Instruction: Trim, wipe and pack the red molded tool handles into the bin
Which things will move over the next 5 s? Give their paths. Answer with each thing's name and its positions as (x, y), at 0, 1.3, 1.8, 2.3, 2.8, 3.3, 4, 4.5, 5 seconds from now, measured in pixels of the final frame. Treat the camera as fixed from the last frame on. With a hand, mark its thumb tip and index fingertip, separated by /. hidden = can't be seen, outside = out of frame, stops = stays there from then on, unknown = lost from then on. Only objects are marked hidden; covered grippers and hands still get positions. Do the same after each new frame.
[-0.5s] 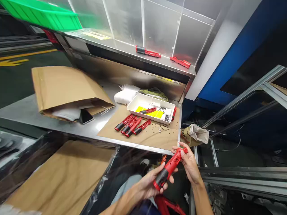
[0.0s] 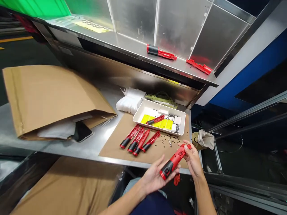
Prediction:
red tool handle with black grip: (174, 161) (161, 150) (163, 146) (164, 148) (161, 149) (162, 148) (163, 145) (170, 148) (182, 150)
red tool handle with black grip: (151, 142) (151, 142) (151, 142) (151, 142) (151, 142) (151, 142) (151, 142) (151, 142) (156, 146)
left hand: (165, 154)/(177, 160) (173, 137)/(179, 145) (173, 134)/(175, 144) (173, 136)/(175, 145) (171, 139)/(175, 148) (171, 141)/(178, 144) (171, 137)/(174, 146) (160, 137)/(160, 141) (152, 142)/(152, 143)
right hand: (185, 145)/(184, 140) (174, 143)/(173, 144) (175, 142)/(174, 143) (177, 141)/(175, 144) (177, 139)/(176, 140) (170, 145)/(169, 148) (177, 137)/(172, 142) (183, 143)/(184, 142) (182, 157)/(181, 161)

